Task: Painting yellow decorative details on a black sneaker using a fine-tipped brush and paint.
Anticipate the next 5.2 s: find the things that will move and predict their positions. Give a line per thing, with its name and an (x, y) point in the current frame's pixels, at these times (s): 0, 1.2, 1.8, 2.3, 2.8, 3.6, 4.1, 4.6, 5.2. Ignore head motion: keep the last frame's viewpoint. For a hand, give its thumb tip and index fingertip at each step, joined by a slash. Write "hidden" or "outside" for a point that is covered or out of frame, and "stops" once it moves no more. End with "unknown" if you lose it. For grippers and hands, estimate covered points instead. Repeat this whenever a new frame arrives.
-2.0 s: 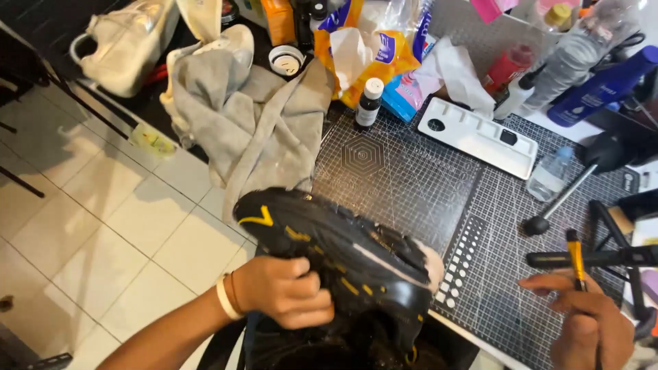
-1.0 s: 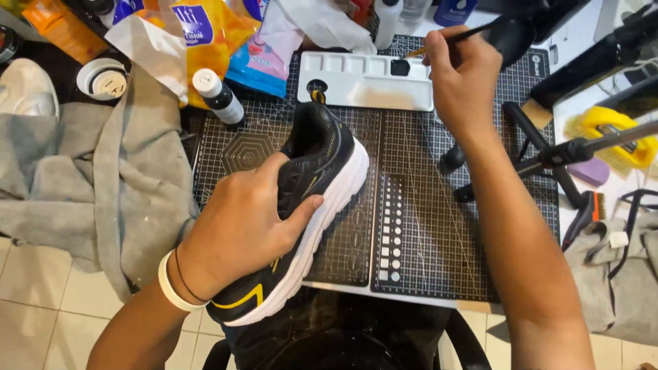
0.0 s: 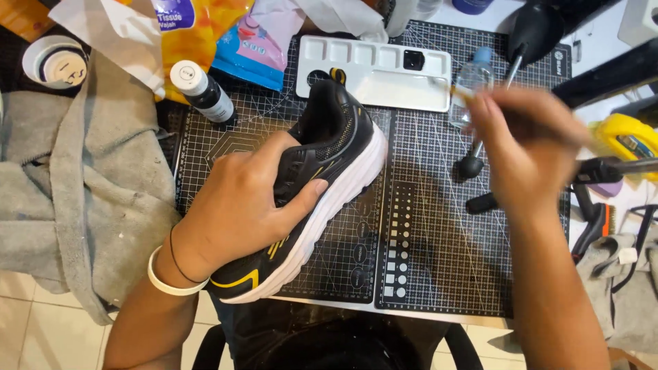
black sneaker with yellow details: (308, 185) (301, 167) (305, 165) (308, 164) (305, 166) (306, 166) (308, 167) (308, 168) (313, 171)
black paintbrush with gold ferrule: (509, 115) (402, 244) (391, 272) (407, 237) (419, 216) (439, 211) (438, 217) (422, 227) (453, 190)
left hand: (318, 183)/(296, 158) (317, 180)/(298, 147) (320, 179)/(304, 145) stops
right hand: (475, 98)/(481, 96) (368, 227)/(364, 236) (363, 262)/(361, 267) (379, 232)/(370, 236) (396, 205)/(391, 202) (406, 194)/(394, 197) (407, 198)/(400, 200) (396, 214)/(384, 216) (429, 175)/(419, 167)

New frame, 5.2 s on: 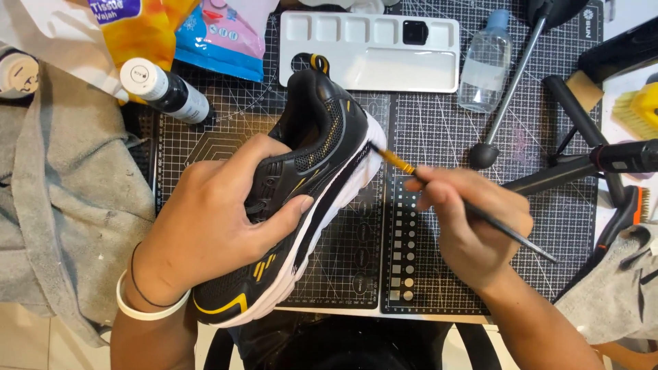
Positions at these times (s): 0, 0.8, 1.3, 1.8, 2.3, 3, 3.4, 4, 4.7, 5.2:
black sneaker with yellow details: (294, 187) (291, 187) (278, 189) (276, 192) (271, 192) (268, 191) (271, 192) (271, 189) (268, 197) (267, 193)
black paintbrush with gold ferrule: (463, 203) (437, 244) (404, 271) (382, 315) (392, 289) (393, 301) (372, 336) (379, 323) outside (511, 37)
left hand: (304, 200)/(285, 155) (303, 200)/(283, 157) (298, 202)/(277, 170) (297, 203)/(276, 168) (295, 204)/(273, 171) (293, 204)/(271, 170) (294, 207)/(274, 169) (293, 202)/(270, 166) (287, 206)/(270, 158) (282, 200)/(264, 155)
right hand: (434, 186)/(421, 175) (404, 228)/(390, 228) (362, 267)/(355, 263) (344, 312)/(338, 306) (353, 287)/(348, 287) (356, 298)/(348, 287) (348, 315)/(345, 308) (358, 315)/(342, 305) outside/(437, 14) (482, 23)/(472, 45)

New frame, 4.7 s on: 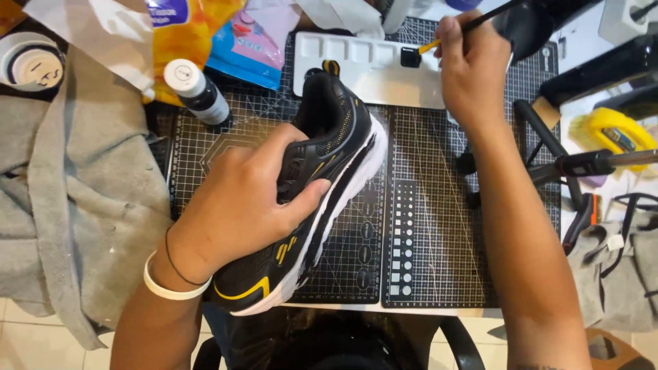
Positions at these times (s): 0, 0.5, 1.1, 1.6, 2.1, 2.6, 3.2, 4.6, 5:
black sneaker with yellow details: (306, 177) (305, 173) (313, 169) (315, 168) (313, 167) (308, 166) (309, 166) (314, 162) (315, 160)
black paintbrush with gold ferrule: (468, 26) (501, 57) (437, 231) (430, 244) (424, 253) (436, 227) (450, 210) (413, 258) (431, 235)
left hand: (323, 185)/(310, 143) (318, 179)/(304, 140) (324, 175)/(308, 143) (324, 173)/(305, 143) (325, 174)/(310, 139) (321, 173)/(309, 135) (324, 173)/(311, 137) (322, 170)/(305, 139) (319, 168)/(301, 136)
right hand: (450, 15)/(439, 38) (479, 45)/(470, 62) (399, 208)/(387, 203) (398, 215)/(386, 220) (385, 231)/(373, 230) (390, 201)/(376, 209) (392, 195)/(381, 195) (368, 249)/(356, 250) (386, 211)/(376, 214)

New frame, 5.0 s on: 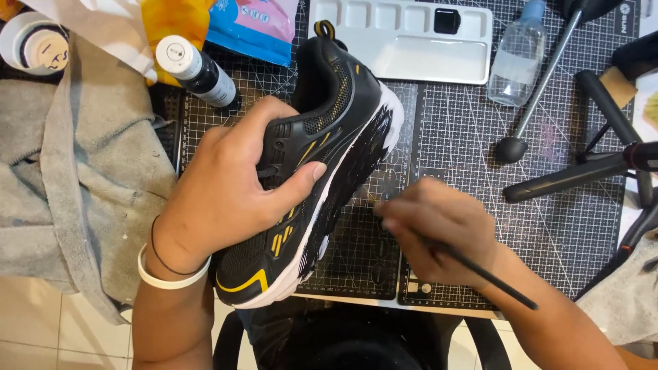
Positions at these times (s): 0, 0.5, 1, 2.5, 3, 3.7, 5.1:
black sneaker with yellow details: (313, 157) (314, 156) (316, 157) (314, 160) (311, 159) (306, 159) (288, 166)
black paintbrush with gold ferrule: (447, 250) (460, 242) (491, 204) (468, 214) (424, 269) (433, 254) (383, 325)
left hand: (317, 166)/(297, 129) (318, 167)/(297, 130) (319, 166)/(299, 131) (320, 169)/(300, 132) (318, 168)/(298, 132) (317, 169)/(296, 135) (309, 173)/(285, 136)
right hand: (394, 218)/(384, 219) (403, 217)/(390, 224) (442, 177)/(424, 175) (409, 203)/(396, 206) (371, 274)/(357, 275) (373, 244)/(361, 247) (347, 320)/(331, 302)

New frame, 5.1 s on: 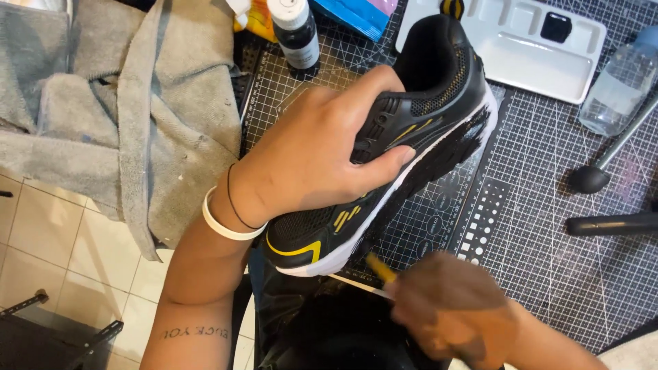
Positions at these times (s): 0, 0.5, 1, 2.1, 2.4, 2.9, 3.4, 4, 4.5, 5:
black sneaker with yellow details: (389, 139) (386, 137) (388, 142) (386, 140) (389, 143) (398, 139) (402, 151) (388, 145) (385, 147) (377, 144)
black paintbrush with gold ferrule: (442, 324) (450, 322) (443, 327) (450, 314) (464, 305) (456, 315) outside outside outside (546, 267)
left hand: (408, 150)/(396, 105) (406, 151)/(394, 107) (408, 154)/(399, 110) (407, 154)/(395, 111) (407, 154)/(396, 113) (416, 151)/(405, 110) (426, 165)/(407, 110) (407, 160)/(409, 108) (404, 159)/(408, 111) (395, 153)/(403, 110)
right hand: (401, 310)/(388, 288) (420, 325)/(399, 301) (397, 305)/(389, 290) (420, 296)/(404, 270) (438, 278)/(422, 264) (424, 294)/(404, 287) outside outside/(621, 0) outside (484, 237)/(462, 247)

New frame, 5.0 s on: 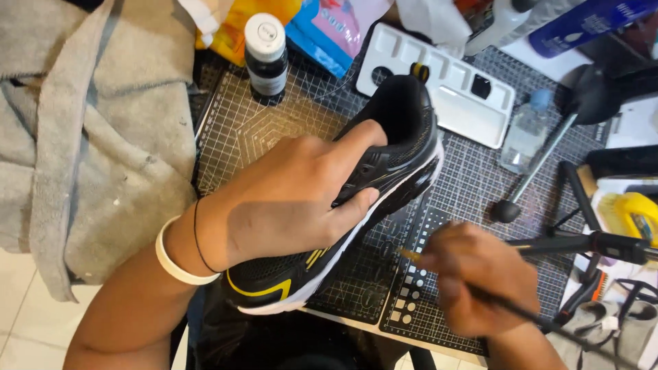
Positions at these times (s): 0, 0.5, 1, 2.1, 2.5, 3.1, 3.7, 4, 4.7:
black sneaker with yellow details: (355, 185) (334, 195) (336, 193) (335, 193) (340, 196) (334, 194) stops
black paintbrush with gold ferrule: (499, 300) (372, 350) (365, 346) (387, 326) (357, 351) (358, 343) (373, 327) (362, 339) (374, 346)
left hand: (372, 195)/(379, 156) (361, 198)/(368, 149) (362, 194)/(373, 142) (361, 193)/(372, 141) (361, 198)/(375, 146) (352, 198)/(377, 151) (354, 199)/(375, 152) (348, 199)/(379, 153) (346, 196)/(371, 172)
right hand: (449, 274)/(429, 282) (336, 349)/(327, 331) (330, 344)/(323, 326) (365, 309)/(360, 296) (329, 347)/(323, 329) (329, 344)/(324, 319) (344, 319)/(342, 300) (334, 333)/(333, 311) (346, 347)/(347, 317)

